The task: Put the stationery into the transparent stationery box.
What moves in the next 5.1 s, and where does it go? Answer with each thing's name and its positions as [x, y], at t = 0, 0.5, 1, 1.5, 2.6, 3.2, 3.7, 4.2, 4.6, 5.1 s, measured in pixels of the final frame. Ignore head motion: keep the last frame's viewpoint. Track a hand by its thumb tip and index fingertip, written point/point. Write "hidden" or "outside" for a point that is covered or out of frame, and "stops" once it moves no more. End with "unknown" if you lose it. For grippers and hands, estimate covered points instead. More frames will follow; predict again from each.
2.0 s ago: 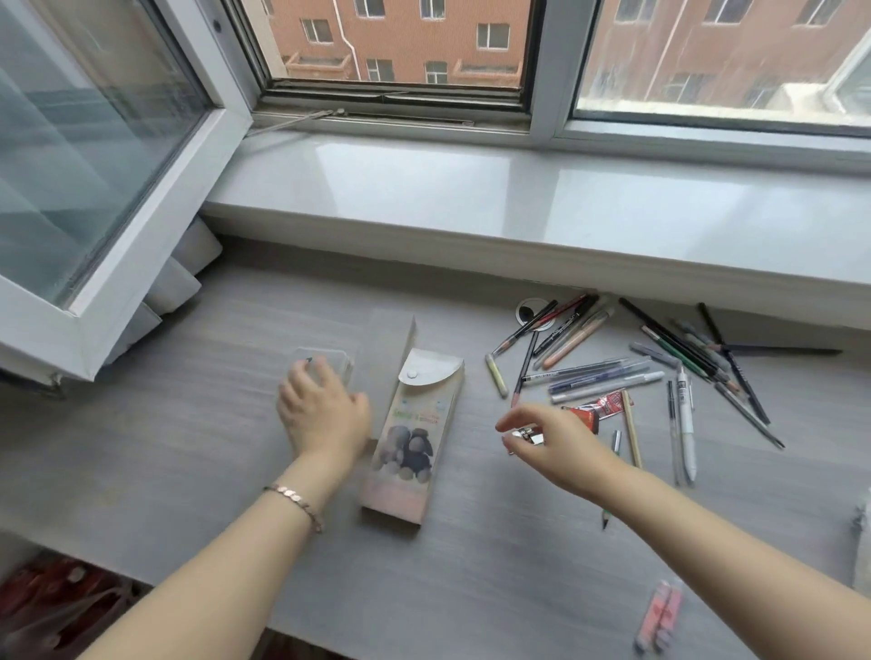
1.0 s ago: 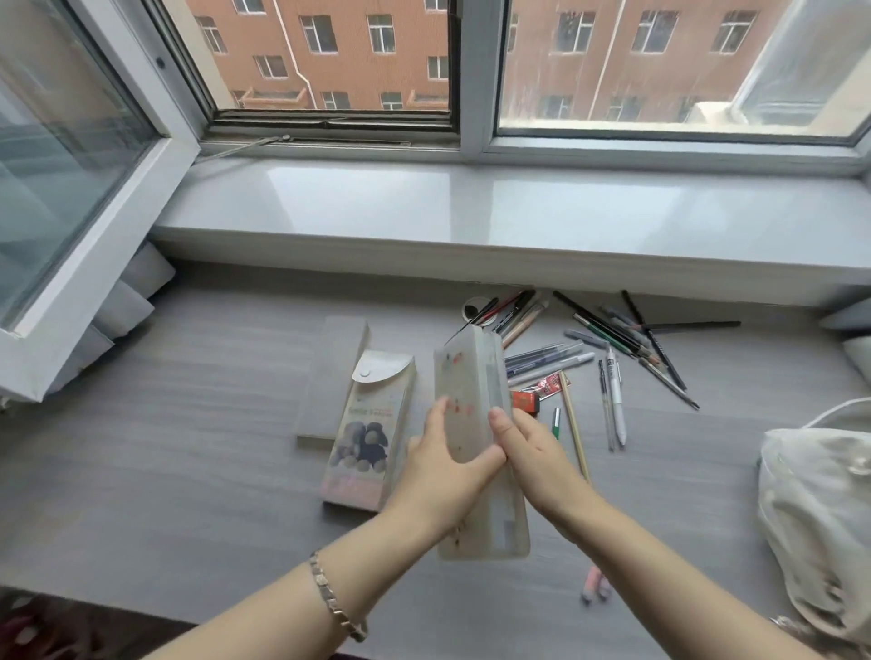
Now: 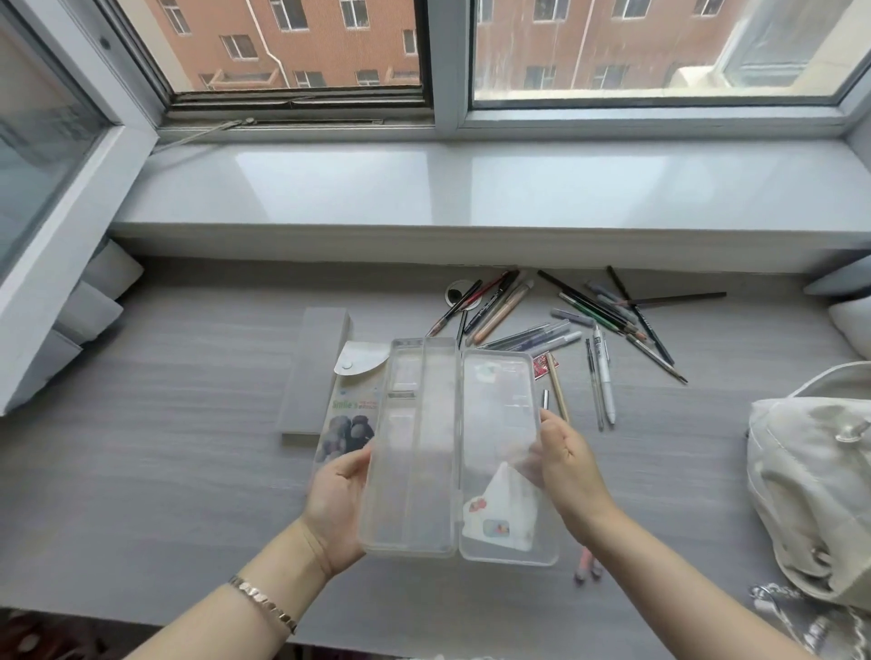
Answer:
transparent stationery box: [457, 452] [409, 410] [484, 472] [506, 487] [452, 432] [466, 454] [522, 508] [533, 540] [538, 530] [558, 458]
orange and black eraser: [504, 386] [502, 386] [456, 430] [462, 443] [414, 410] [428, 427] [489, 462] [512, 475] [513, 461] [537, 410]
pair of pink tubes: [588, 565] [588, 565] [588, 565] [588, 565] [588, 565] [596, 547] [514, 421] [546, 431] [543, 410] [572, 351]
left hand: [408, 441]/[442, 432] [366, 381]/[364, 360] [440, 391]/[445, 403] [451, 427]/[469, 425] [398, 388]/[401, 383] [414, 403]/[412, 394] [493, 426]/[490, 419] [514, 445]/[525, 441] [508, 435]/[530, 434] [543, 384]/[555, 391]
right hand: [531, 418]/[499, 420] [506, 394]/[502, 364] [472, 431]/[427, 411] [455, 469]/[453, 457] [583, 470]/[611, 456] [584, 488]/[583, 477] [491, 378]/[504, 343] [507, 372]/[521, 358] [498, 399]/[509, 378] [547, 356]/[542, 320]

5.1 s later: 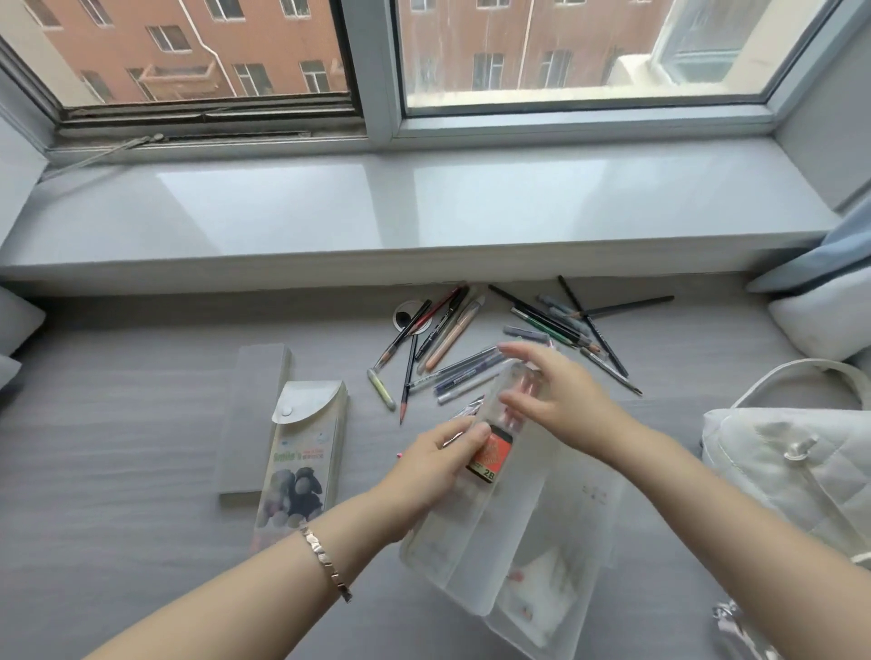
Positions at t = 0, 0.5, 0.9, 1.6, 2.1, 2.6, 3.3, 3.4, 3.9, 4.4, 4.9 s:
transparent stationery box: [514, 504] [498, 435] [492, 446] [491, 471] [443, 482] [461, 472] [488, 445] [486, 443] [465, 444] [406, 399] [357, 429]
orange and black eraser: [490, 453] [474, 395] [461, 404] [468, 429] [423, 438] [436, 430] [466, 404] [463, 403] [429, 410] [379, 402] [334, 438]
pair of pink tubes: [517, 401] [497, 304] [474, 315] [487, 348] [431, 366] [424, 365] [469, 320] [469, 315] [432, 327] [324, 347] [243, 419]
grey-green small tube: hidden [549, 300] [546, 305] [495, 347] [439, 389] [452, 374] [469, 352] [467, 351] [427, 357] [331, 358] [270, 399]
grey-green small tube: hidden hidden hidden [447, 347] [435, 356] [450, 352] [471, 350] [470, 349] [430, 355] [334, 356] [271, 399]
blue-grey small tube: [554, 305] [554, 305] [554, 305] [554, 305] [554, 305] [554, 305] [554, 296] [551, 298] [501, 350] [419, 437] [377, 498]
blue-grey small tube: [525, 333] [525, 333] [525, 333] [525, 333] [525, 333] [525, 333] [525, 333] [525, 333] [502, 327] [423, 441] [384, 501]
left hand: [495, 423]/[509, 427] [471, 372]/[488, 374] [455, 383]/[474, 387] [464, 404]/[480, 402] [423, 410]/[440, 413] [430, 403]/[444, 405] [460, 383]/[473, 374] [457, 383]/[471, 372] [420, 388]/[432, 380] [359, 385]/[354, 386] [309, 424]/[301, 426]
right hand: [498, 388]/[492, 348] [568, 321]/[565, 309] [535, 292]/[534, 279] [500, 334]/[491, 330] [450, 347]/[439, 348] [445, 346]/[447, 318] [559, 295]/[551, 287] [565, 300]/[564, 293] [513, 330]/[517, 318] [402, 434]/[423, 455] [361, 495]/[370, 490]

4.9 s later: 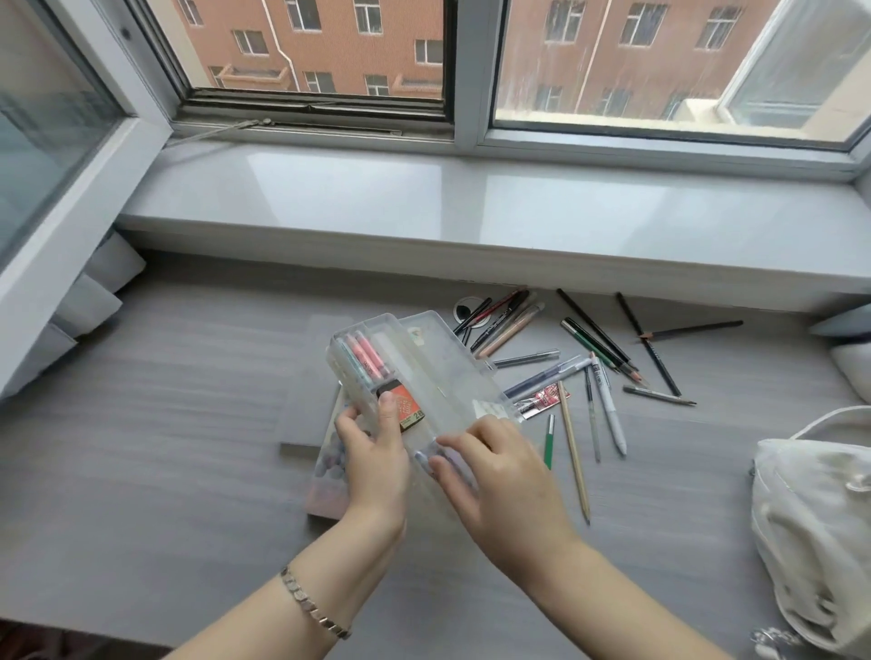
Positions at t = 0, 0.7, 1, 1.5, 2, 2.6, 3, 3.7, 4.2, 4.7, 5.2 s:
transparent stationery box: [425, 401] [326, 398] [335, 397] [375, 397] [440, 413] [466, 405] [467, 403] [453, 413] [477, 434] [477, 430] [458, 422]
orange and black eraser: [403, 406] [286, 381] [298, 380] [355, 387] [423, 409] [435, 387] [438, 383] [418, 394] [437, 413] [448, 414] [424, 405]
pair of pink tubes: [367, 355] [272, 330] [288, 327] [324, 339] [400, 351] [427, 331] [433, 328] [413, 340] [432, 359] [434, 358] [419, 350]
grey-green small tube: [351, 361] [256, 333] [273, 330] [309, 345] [385, 354] [412, 332] [420, 328] [399, 342] [418, 360] [419, 360] [406, 351]
grey-green small tube: [355, 359] [259, 333] [275, 329] [311, 343] [389, 354] [418, 332] [425, 328] [404, 341] [423, 360] [424, 359] [409, 350]
blue-grey small tube: [442, 463] [296, 454] [300, 454] [378, 449] [406, 456] [441, 465] [442, 457] [426, 469] [444, 493] [463, 497] [431, 482]
blue-grey small tube: [456, 463] [287, 445] [287, 439] [369, 447] [416, 450] [472, 453] [475, 442] [449, 453] [467, 480] [488, 487] [448, 465]
yellow small tube: [427, 378] [427, 378] [422, 378] [391, 431] [442, 470] [427, 469] [427, 461] [411, 475] [430, 497] [450, 500] [419, 489]
white pen: [608, 406] [608, 406] [608, 406] [608, 406] [608, 406] [604, 389] [594, 355] [573, 357] [493, 384] [485, 403] [468, 431]
white pen with black lettering: [553, 380] [553, 380] [553, 380] [553, 380] [553, 380] [553, 380] [553, 380] [541, 417] [481, 386] [472, 417] [455, 435]
left hand: [385, 387]/[372, 391] [264, 361]/[269, 360] [276, 361]/[284, 358] [336, 368]/[330, 371] [407, 387]/[391, 385] [420, 362]/[416, 358] [425, 359]/[422, 354] [405, 373]/[405, 368] [423, 391]/[425, 387] [431, 391]/[429, 386] [410, 383]/[413, 375]
right hand: [434, 455]/[437, 455] [430, 366]/[429, 360] [434, 381]/[432, 375] [397, 447]/[381, 420] [438, 474]/[421, 454] [609, 416]/[615, 414] [571, 375]/[580, 390] [548, 375]/[562, 388] [486, 401]/[491, 416] [482, 448]/[475, 432] [551, 361]/[550, 352]

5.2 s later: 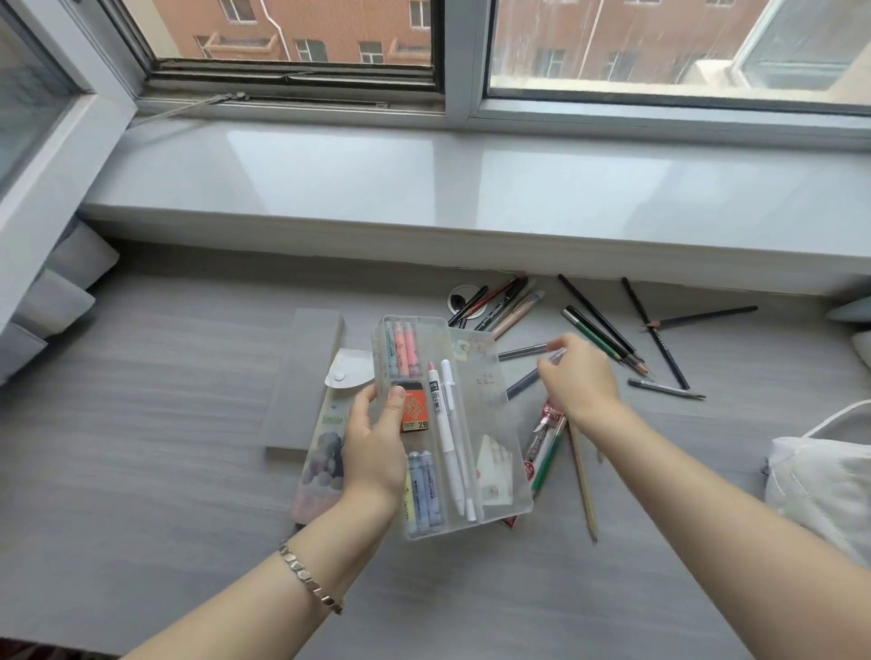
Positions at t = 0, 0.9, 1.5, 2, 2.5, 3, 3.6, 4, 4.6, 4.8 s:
transparent stationery box: [449, 425] [463, 451] [467, 450] [472, 457] [464, 459] [465, 497] [448, 484] [433, 465] [452, 514] [448, 520]
orange and black eraser: [412, 407] [422, 429] [400, 424] hidden hidden hidden hidden hidden hidden hidden
pair of pink tubes: [406, 348] [416, 367] [403, 360] hidden hidden hidden hidden hidden hidden hidden
grey-green small tube: [392, 350] [401, 368] [387, 361] hidden hidden hidden hidden hidden hidden hidden
grey-green small tube: [395, 350] [405, 368] [391, 361] hidden hidden hidden hidden hidden hidden hidden
blue-grey small tube: [419, 491] [428, 520] [392, 519] hidden hidden hidden hidden hidden hidden hidden
blue-grey small tube: [431, 489] [441, 518] [406, 517] hidden hidden hidden hidden hidden hidden hidden
yellow small tube: [408, 495] [414, 522] [376, 519] hidden hidden hidden hidden hidden hidden hidden
white pen: [459, 435] [462, 408] [453, 465] hidden hidden hidden hidden hidden hidden hidden
white pen with black lettering: [446, 438] [450, 426] [436, 459] hidden hidden hidden hidden hidden hidden hidden
blue and clear pen: [533, 374] [452, 474] [422, 458] hidden hidden hidden hidden hidden hidden hidden
left hand: [396, 385]/[400, 375] [407, 408]/[409, 396] [388, 393]/[409, 388] [474, 447]/[453, 419] [474, 469]/[451, 412] [434, 403]/[444, 387] [404, 408]/[400, 394] [360, 382]/[376, 373] [420, 412]/[401, 374] [412, 408]/[406, 382]
right hand: [549, 354]/[548, 344] [447, 437]/[448, 410] [561, 407]/[533, 430] [410, 547]/[490, 421] [415, 565]/[477, 430] [439, 555]/[445, 466] [430, 514]/[485, 500] [454, 494]/[455, 445] [463, 521]/[464, 495] [449, 512]/[449, 477]

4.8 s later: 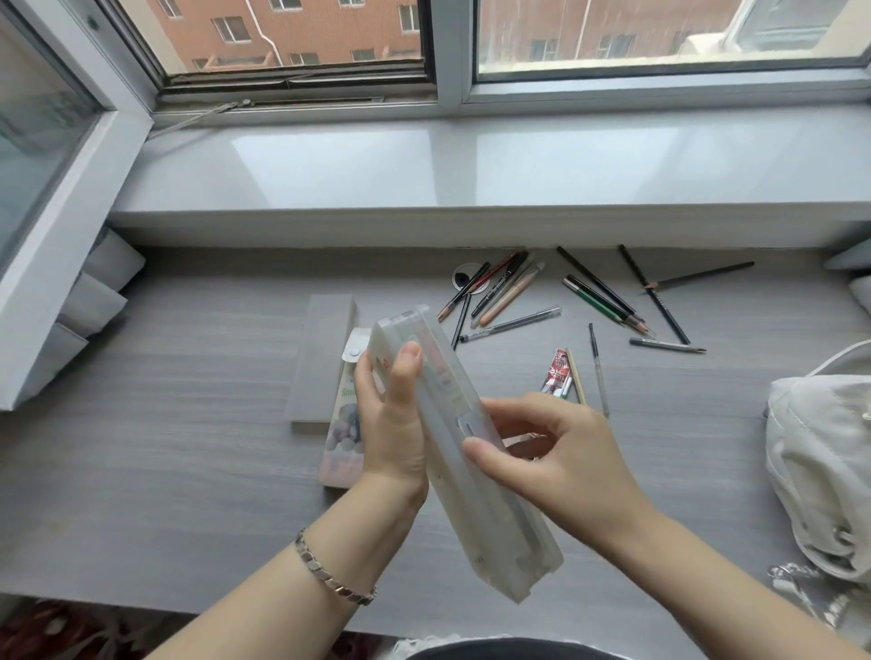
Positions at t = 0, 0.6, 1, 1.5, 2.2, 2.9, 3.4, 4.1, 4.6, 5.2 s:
transparent stationery box: [463, 452] [473, 468] [477, 455] [492, 447] [455, 457] [455, 459] [454, 452] [493, 440] [504, 427] [508, 418]
white pen with black lettering: hidden hidden hidden hidden hidden [396, 479] [406, 473] [473, 461] [462, 443] [484, 436]
red pen refill packet: [557, 373] [557, 373] [557, 373] [557, 373] [557, 373] [559, 368] [569, 373] [506, 400] [511, 412] [531, 399]
thin pen refill: [599, 369] [599, 369] [599, 369] [599, 369] [599, 369] [599, 369] [599, 369] [599, 369] [598, 347] [522, 361]
left hand: [423, 352]/[417, 341] [463, 329]/[470, 339] [470, 316]/[468, 340] [424, 326]/[481, 357] [451, 365]/[449, 376] [365, 367]/[423, 387] [369, 369]/[425, 384] [423, 356]/[463, 384] [428, 338]/[469, 370] [443, 331]/[480, 366]
right hand: [462, 441]/[460, 413] [501, 462]/[453, 380] [496, 460]/[454, 376] [497, 414]/[465, 438] [465, 428]/[477, 404] [550, 401]/[549, 401] [558, 377]/[578, 386] [496, 460]/[510, 438] [587, 376]/[609, 370] [516, 420]/[502, 380]

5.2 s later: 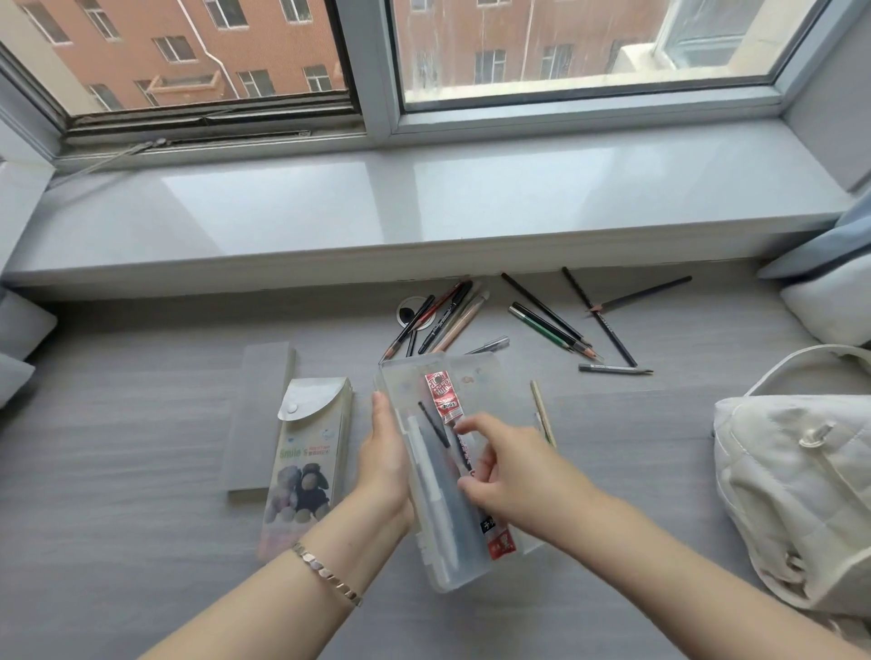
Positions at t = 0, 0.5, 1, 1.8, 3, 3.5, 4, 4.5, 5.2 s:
transparent stationery box: [456, 469] [482, 435] [466, 431] [384, 433] [398, 479] [406, 478] [396, 472] [389, 456] [378, 428]
white pen with black lettering: [431, 493] [443, 460] [423, 451] [329, 458] [355, 507] [361, 507] [382, 523] [347, 488] [332, 459]
red pen refill packet: [467, 463] [482, 434] [461, 424] [367, 429] [388, 479] [396, 479] [387, 432] [377, 453] [364, 424]
thin pen refill: [442, 438] [484, 412] [462, 389] [373, 398] hidden [395, 438] [387, 431] [377, 422] [365, 391]
peach patterned pen: [463, 321] [463, 321] [463, 321] [483, 345] [401, 459] [446, 360] [379, 454] [386, 472] [376, 456]
slim beige pen: [456, 318] [456, 318] [456, 318] hidden [394, 474] [410, 480] [400, 444] [397, 466] [387, 453]
clear grey gel pen: [489, 347] [489, 347] [489, 347] [489, 347] [489, 347] [489, 347] [489, 347] [467, 407] [441, 285]
black pen: [445, 317] [445, 317] [445, 317] [445, 317] [445, 317] [445, 317] [445, 317] [445, 317] [465, 344]
left hand: [378, 384]/[425, 413] [399, 343]/[437, 378] [385, 349]/[428, 373] [305, 354]/[347, 382] [311, 391]/[349, 419] [305, 396]/[352, 428] [303, 414]/[359, 447] [297, 375]/[325, 392] [293, 348]/[332, 376]
right hand: [459, 479]/[443, 434] [563, 329]/[558, 327] [525, 349]/[534, 351] [493, 347]/[486, 324] [387, 459]/[343, 438] [394, 388]/[400, 403] [369, 470]/[395, 463] [475, 360]/[495, 343] [452, 309]/[470, 290]

